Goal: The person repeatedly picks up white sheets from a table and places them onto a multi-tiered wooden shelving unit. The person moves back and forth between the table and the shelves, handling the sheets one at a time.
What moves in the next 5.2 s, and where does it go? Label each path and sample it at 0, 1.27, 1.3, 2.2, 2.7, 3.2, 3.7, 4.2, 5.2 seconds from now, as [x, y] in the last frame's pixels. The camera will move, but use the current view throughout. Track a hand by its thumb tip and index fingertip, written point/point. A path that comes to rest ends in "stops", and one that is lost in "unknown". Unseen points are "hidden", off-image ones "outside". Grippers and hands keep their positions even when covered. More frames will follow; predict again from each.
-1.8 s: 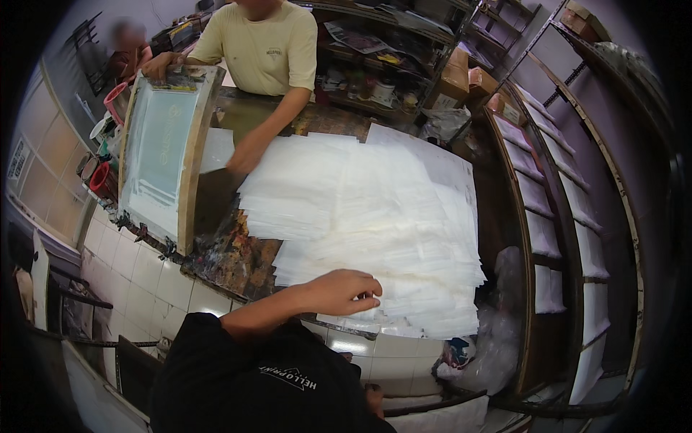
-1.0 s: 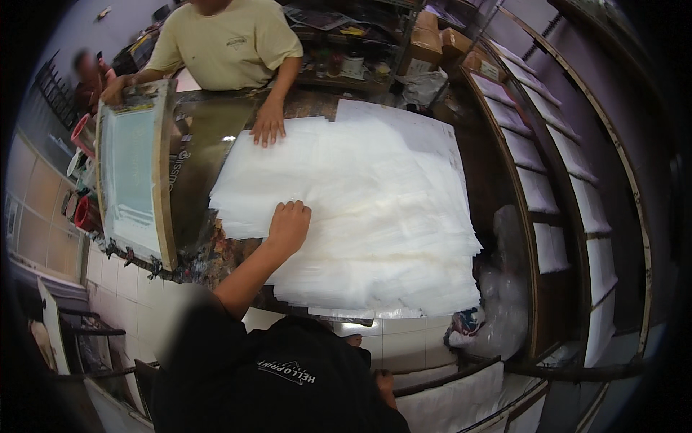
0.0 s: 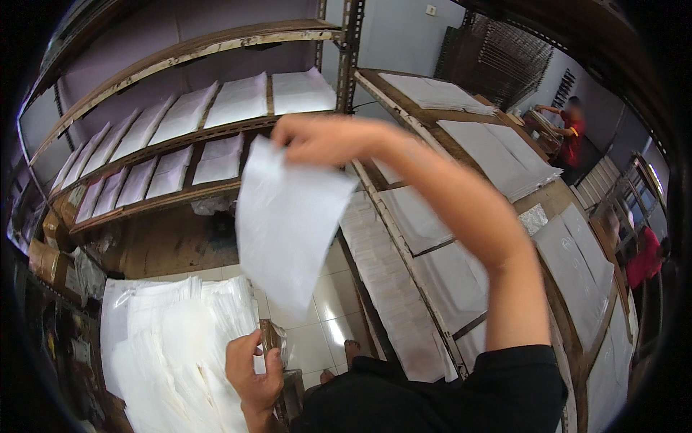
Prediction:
white printed plastic sheet: [290, 222] [524, 155] [524, 154] [523, 165] [525, 166] [526, 165] [524, 163] [524, 152] [524, 152]
left hand: [276, 352]/[260, 333] [334, 334]/[328, 327] [333, 334]/[327, 326] [345, 293]/[339, 288] [354, 289]/[348, 284] [352, 291]/[346, 286] [351, 299]/[345, 294] [349, 308]/[343, 303] outside
right hand: [297, 159]/[291, 148] [560, 170]/[562, 175] [560, 168]/[562, 173] [534, 152]/[539, 161] [532, 148]/[539, 161] [532, 151]/[539, 161] [530, 149]/[538, 160] [525, 119]/[531, 120] [269, 280]/[270, 281]

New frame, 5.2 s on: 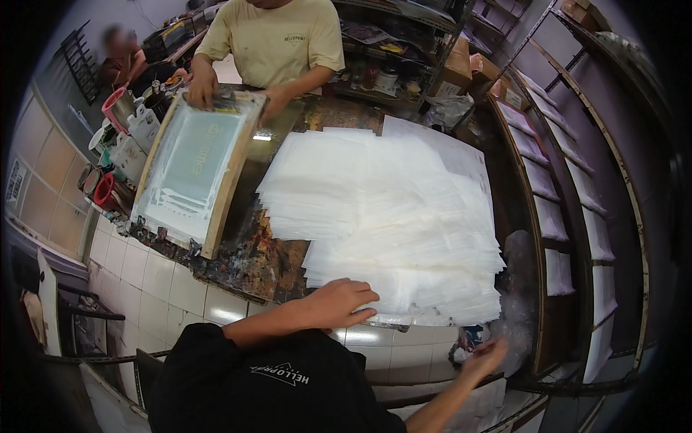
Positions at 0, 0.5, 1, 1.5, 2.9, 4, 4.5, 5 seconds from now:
white printed plastic sheet: hidden hidden hidden hidden [237, 142] [365, 185] [408, 179] [474, 299]
left hand: [374, 314]/[375, 303] [392, 341]/[400, 335] [391, 388]/[402, 385] [384, 357]/[394, 352] [391, 336]/[394, 328] [403, 219]/[402, 206] [407, 202]/[406, 203] [455, 335]/[467, 334]
right hand: [498, 341]/[493, 339] [344, 395]/[342, 398] [338, 395]/[336, 396] [342, 387]/[341, 388] [363, 384]/[362, 385] [367, 381]/[366, 383] [374, 378]/[369, 377] [474, 327]/[473, 320]

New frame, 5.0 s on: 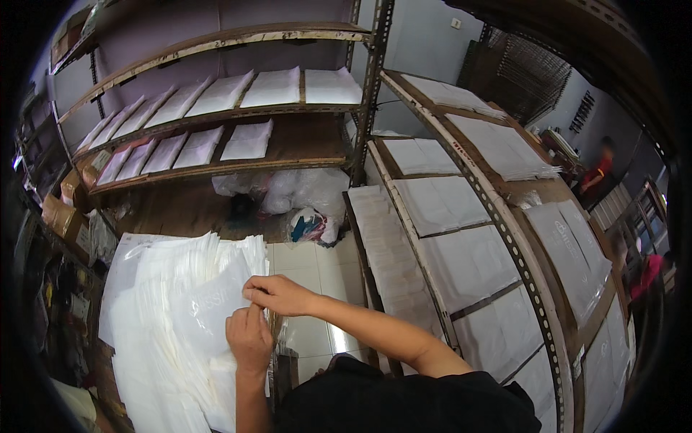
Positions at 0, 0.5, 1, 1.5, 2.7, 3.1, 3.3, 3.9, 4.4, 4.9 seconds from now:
white printed plastic sheet: [216, 303] [374, 140] [484, 144] [487, 146] [480, 141] stops
white printed plastic sheet: hidden hidden hidden hidden hidden outside outside [144, 377] [141, 307] [233, 235]
left hand: [258, 315]/[255, 303] [318, 340]/[313, 326] [333, 350]/[328, 341] [334, 353]/[330, 344] [318, 360]/[312, 351] [311, 357]/[303, 357] [297, 359]/[288, 357] [152, 338]/[147, 339] [140, 333]/[139, 334] [258, 311]/[258, 295]
right hand: [248, 296]/[245, 292] [419, 108]/[411, 103] [516, 153]/[518, 154] [514, 153]/[517, 156] [476, 149]/[483, 137] [485, 128]/[480, 118] [481, 128]/[477, 117] [375, 161]/[373, 148] [293, 244]/[280, 221] [240, 280]/[250, 272]

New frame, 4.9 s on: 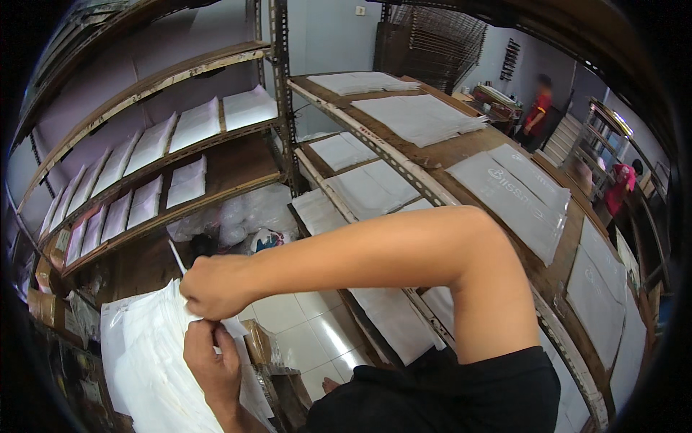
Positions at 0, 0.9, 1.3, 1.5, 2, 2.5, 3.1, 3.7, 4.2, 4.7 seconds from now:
white printed plastic sheet: [182, 271] [529, 175] [527, 175] [525, 175] [535, 177] stops
white printed plastic sheet: hidden hidden hidden hidden hidden hidden hidden hidden [135, 378] [133, 318]
left hand: [222, 333]/[217, 319] [364, 390]/[357, 386] [353, 408]/[345, 407] [354, 409]/[347, 407] [360, 400]/[353, 397] [365, 391]/[359, 389] [272, 414]/[268, 410] [154, 398]/[148, 398] [156, 366]/[152, 363] [148, 345]/[141, 327]
right hand: [195, 308]/[205, 300] [563, 178]/[566, 185] [562, 190]/[566, 197] [560, 190]/[563, 195] [537, 145]/[541, 142] [280, 376]/[248, 368] [312, 320]/[318, 322] [376, 349]/[378, 351] [385, 355]/[390, 356] [306, 333]/[304, 323]

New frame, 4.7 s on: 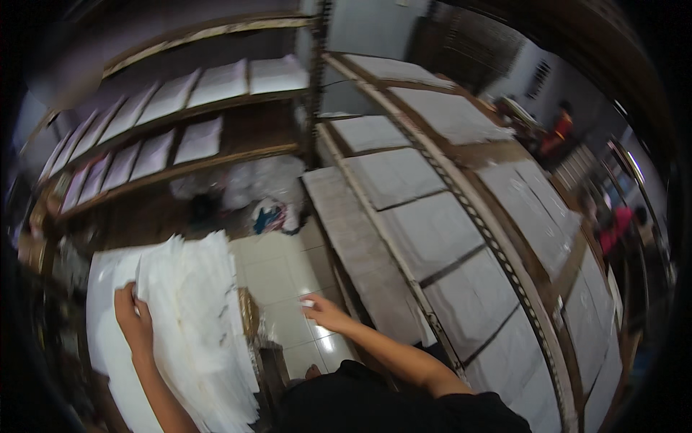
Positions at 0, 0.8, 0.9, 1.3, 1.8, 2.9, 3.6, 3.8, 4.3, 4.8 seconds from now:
white printed plastic sheet: [130, 273] [345, 169] [393, 147] [521, 196] [526, 217] [520, 213] stops
left hand: [141, 303]/[137, 283] [344, 331]/[347, 317] [354, 333]/[356, 320] [372, 337]/[376, 325] [373, 344]/[377, 332] [364, 349]/[365, 340] [283, 353]/[277, 346] [256, 358]/[250, 357] [250, 354]/[245, 356] [240, 381]/[232, 380]
right hand: [306, 311]/[305, 300] [351, 124]/[348, 106] [420, 102]/[416, 94] [573, 215]/[573, 217] [567, 241]/[569, 246] [511, 216]/[514, 210] [327, 322]/[331, 327] [359, 343]/[363, 345] [342, 300]/[341, 300] [347, 332]/[349, 329]

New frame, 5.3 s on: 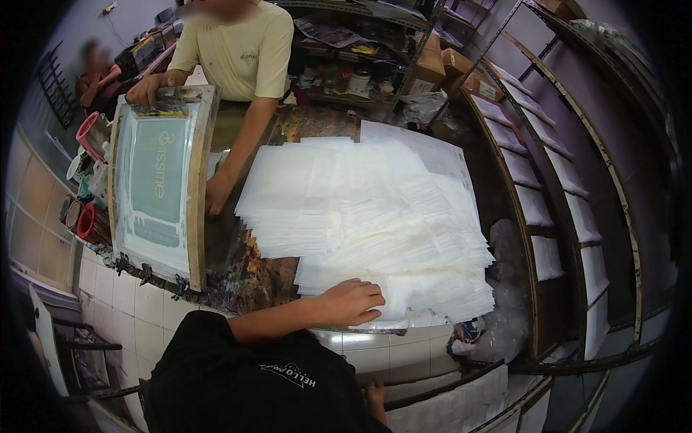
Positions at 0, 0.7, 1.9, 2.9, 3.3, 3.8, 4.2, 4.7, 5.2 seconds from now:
white printed plastic sheet: [214, 163] [214, 163] [367, 172] [515, 330] outside hidden hidden hidden hidden
left hand: [376, 315]/[378, 306] [379, 307]/[381, 297] [411, 189]/[408, 182] [475, 328]/[478, 326] outside outside/[332, 431] [265, 386]/[277, 383] [271, 359]/[277, 353] [272, 363]/[278, 358]
right hand: [370, 381]/[371, 380] [362, 385]/[363, 385] [349, 400]/[348, 401] [489, 343]/[495, 335] [510, 426]/[512, 415] unknown

